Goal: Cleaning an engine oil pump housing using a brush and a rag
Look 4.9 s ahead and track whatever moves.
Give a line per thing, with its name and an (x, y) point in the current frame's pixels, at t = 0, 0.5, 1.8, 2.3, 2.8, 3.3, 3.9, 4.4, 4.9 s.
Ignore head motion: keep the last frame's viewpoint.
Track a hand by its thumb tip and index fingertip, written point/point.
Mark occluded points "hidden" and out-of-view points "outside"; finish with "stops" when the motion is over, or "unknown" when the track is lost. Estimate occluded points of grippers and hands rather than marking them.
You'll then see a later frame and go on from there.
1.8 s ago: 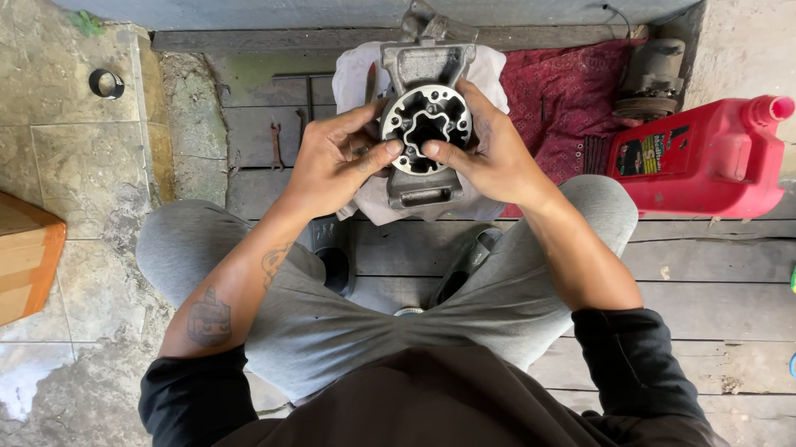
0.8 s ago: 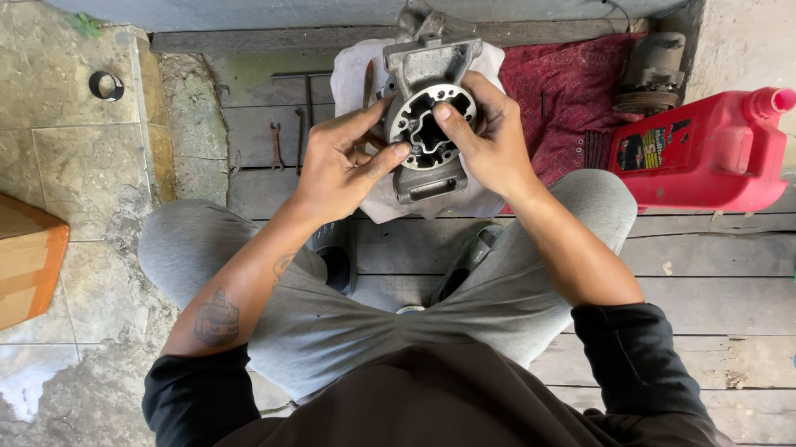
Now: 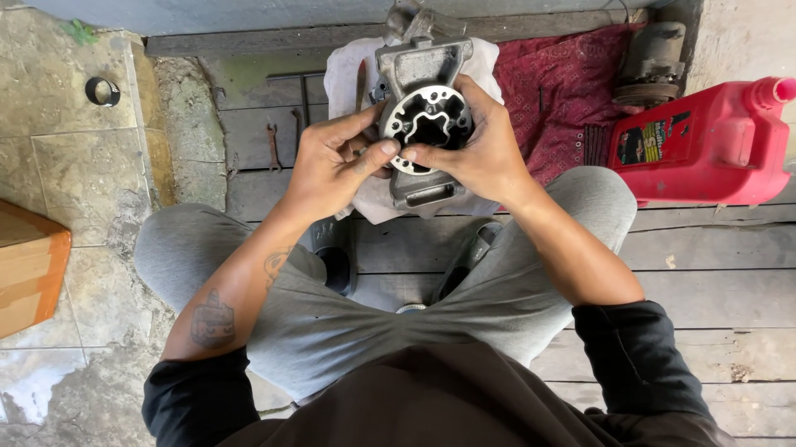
grey cast-metal pump housing: (425, 124) (420, 123) (402, 100) (406, 104) (411, 105) (424, 101) (418, 107) (421, 125) (443, 119)
left hand: (391, 152)/(390, 104) (380, 136)/(388, 103) (364, 124)/(360, 77) (366, 122)/(364, 73) (373, 119)/(380, 86) (388, 129)/(384, 77) (383, 116)/(393, 90) (429, 171)/(406, 112) (430, 178)/(438, 113)
right hand: (405, 155)/(423, 93) (459, 127)/(439, 68) (444, 121)/(435, 70) (459, 105)/(440, 80) (450, 111)/(442, 69) (459, 120)/(458, 66) (456, 131)/(456, 75) (457, 126)/(430, 92) (452, 149)/(440, 87)

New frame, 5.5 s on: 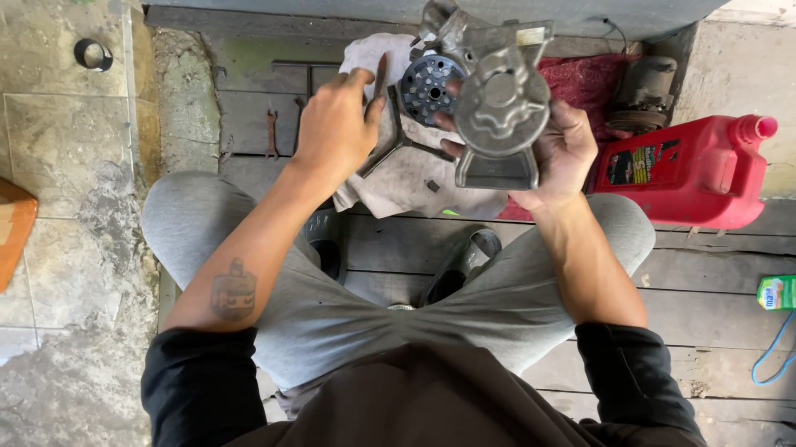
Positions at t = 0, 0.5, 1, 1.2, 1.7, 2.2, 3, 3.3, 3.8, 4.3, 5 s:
grey cast-metal pump housing: (501, 109) (504, 108) (507, 105) (510, 99) (493, 118) (481, 130) (477, 126) (471, 126) (473, 111) (457, 111) (485, 119)
wooden brush with red-tipped handle: (376, 94) (369, 99) (484, 133) (456, 88) (405, 87) (341, 62) (368, 92) (356, 107) (330, 76) (352, 110) (327, 86)
left hand: (373, 101)/(368, 82) (368, 133)/(355, 123) (494, 140)/(486, 124) (478, 90)/(470, 65) (457, 126)/(448, 103) (418, 65)/(397, 39) (454, 105)/(430, 83) (450, 111)/(424, 87) (407, 57)/(376, 49) (442, 89)/(421, 81) (420, 63)/(393, 55)
right hand: (559, 107)/(491, 62) (564, 104)/(524, 65) (567, 81)/(503, 70) (568, 76)/(513, 69) (541, 85)/(493, 89) (507, 117)/(498, 85) (493, 130)/(486, 100) (481, 135)/(476, 110) (475, 147)/(479, 108) (463, 148)/(480, 99) (494, 132)/(495, 100)

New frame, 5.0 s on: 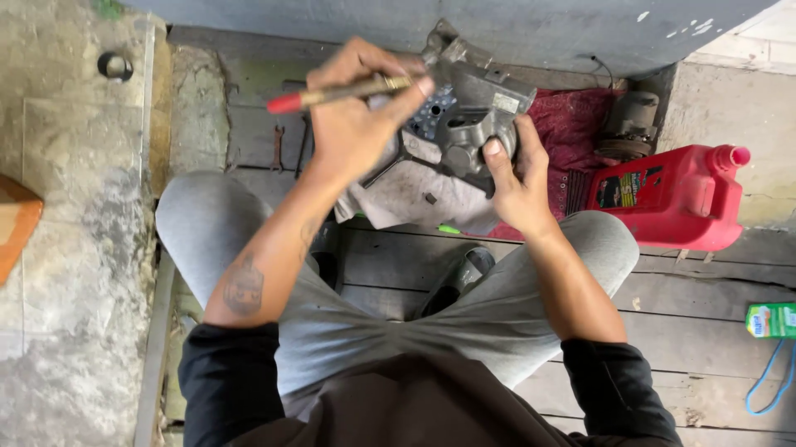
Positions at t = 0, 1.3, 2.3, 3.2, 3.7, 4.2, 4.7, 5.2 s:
grey cast-metal pump housing: (483, 134) (468, 131) (474, 125) (488, 120) (516, 104) (544, 106) (527, 128) (537, 93)
wooden brush with red-tipped handle: (352, 91) (362, 124) (446, 186) (423, 157) (454, 189) (450, 183) (460, 211) (463, 191)
left hand: (426, 81)/(403, 73) (436, 137)/(416, 128) (469, 143)/(474, 148) (442, 134)/(441, 142) (474, 183)/(479, 174) (478, 147)/(482, 152) (482, 167)/(488, 171) (491, 173)/(493, 162)
right hand: (490, 146)/(492, 118) (472, 162)/(485, 121) (506, 135)/(492, 116) (524, 118)/(507, 97) (551, 115)/(545, 87) (591, 118)/(544, 84) (558, 144)/(532, 119) (575, 111)/(549, 81)

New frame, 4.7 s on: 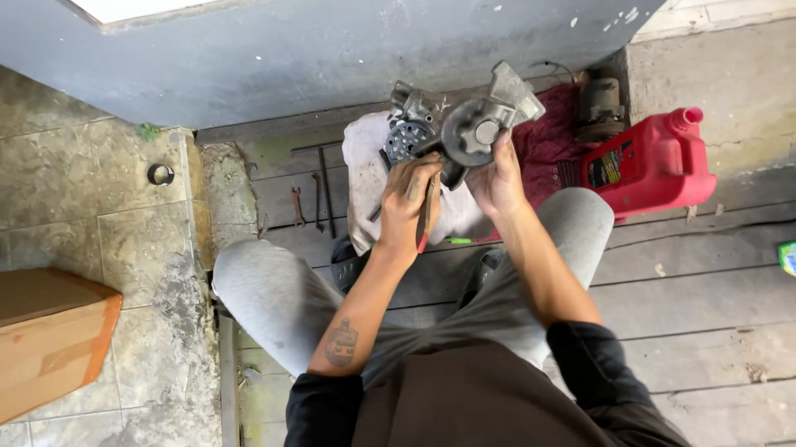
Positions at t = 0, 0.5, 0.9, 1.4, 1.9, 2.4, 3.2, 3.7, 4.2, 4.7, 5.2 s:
grey cast-metal pump housing: (479, 128) (468, 101) (445, 94) (461, 107) (447, 98) (443, 93) (458, 87) (463, 92) (467, 90) (468, 90) (459, 98)
wooden brush with red-tipped handle: (429, 202) (429, 187) (415, 187) (413, 180) (429, 183) (404, 161) (414, 166) (433, 167) (430, 162) (417, 175) (438, 171)
left hand: (437, 166)/(442, 167) (448, 169)/(444, 160) (436, 162)/(430, 162) (430, 148)/(429, 155) (452, 164)/(450, 157) (424, 147)/(420, 144) (436, 139)/(434, 149) (466, 150)/(462, 155) (438, 149)/(442, 148) (427, 147)/(433, 152) (450, 136)/(454, 127)
right hand: (507, 135)/(482, 120) (499, 107)/(476, 89) (469, 93)/(452, 79) (496, 101)/(470, 91) (468, 113)/(445, 104) (452, 115)/(441, 99) (466, 105)/(461, 93) (472, 110)/(466, 99) (473, 108)/(470, 92) (482, 106)/(470, 94) (511, 88)/(461, 90)

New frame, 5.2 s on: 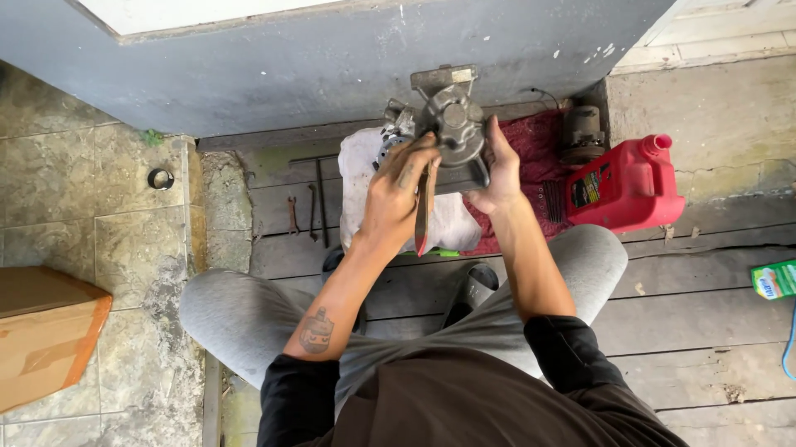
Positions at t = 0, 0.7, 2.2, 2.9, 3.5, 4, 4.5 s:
grey cast-metal pump housing: (451, 127) (464, 120) (479, 116) (497, 118) (499, 113) (482, 121) (474, 126)
wooden brush with red-tipped handle: (425, 195) (465, 238) (455, 227) (443, 215) (396, 205) (373, 172) (356, 161)
left hand: (437, 162)/(441, 154) (475, 206)/(483, 207) (463, 194)/(473, 198) (458, 189)/(465, 184) (443, 191)/(438, 185) (407, 174)/(403, 154) (414, 169)/(399, 163)
right hand: (501, 118)/(454, 119) (512, 114)/(471, 113) (527, 128)/(485, 112) (537, 136)/(494, 114) (551, 121)/(503, 104) (535, 128)/(486, 112) (527, 133)/(478, 120)

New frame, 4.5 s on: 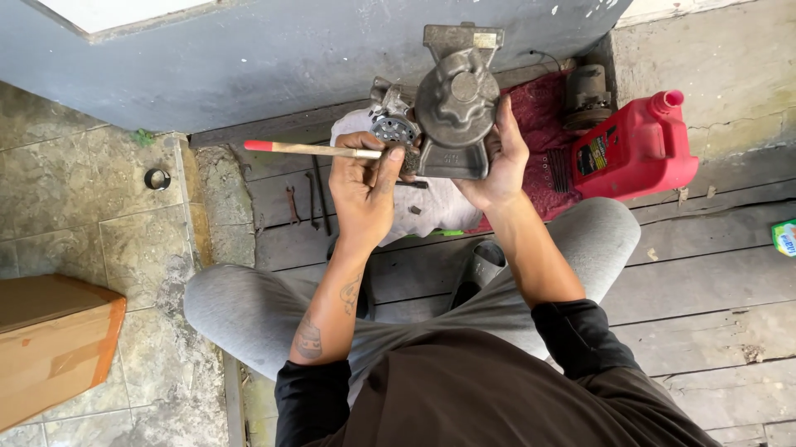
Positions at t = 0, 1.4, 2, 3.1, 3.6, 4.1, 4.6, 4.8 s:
wooden brush with red-tipped handle: (333, 151) (421, 190) (428, 203) (410, 201) (299, 142) (357, 168) stops
left hand: (396, 154)/(379, 150) (434, 167)/(435, 172) (445, 168)/(447, 177) (428, 169)/(431, 179) (336, 158)/(314, 138) (357, 193)/(352, 177) (407, 209)/(410, 199) (408, 208)/(412, 205)

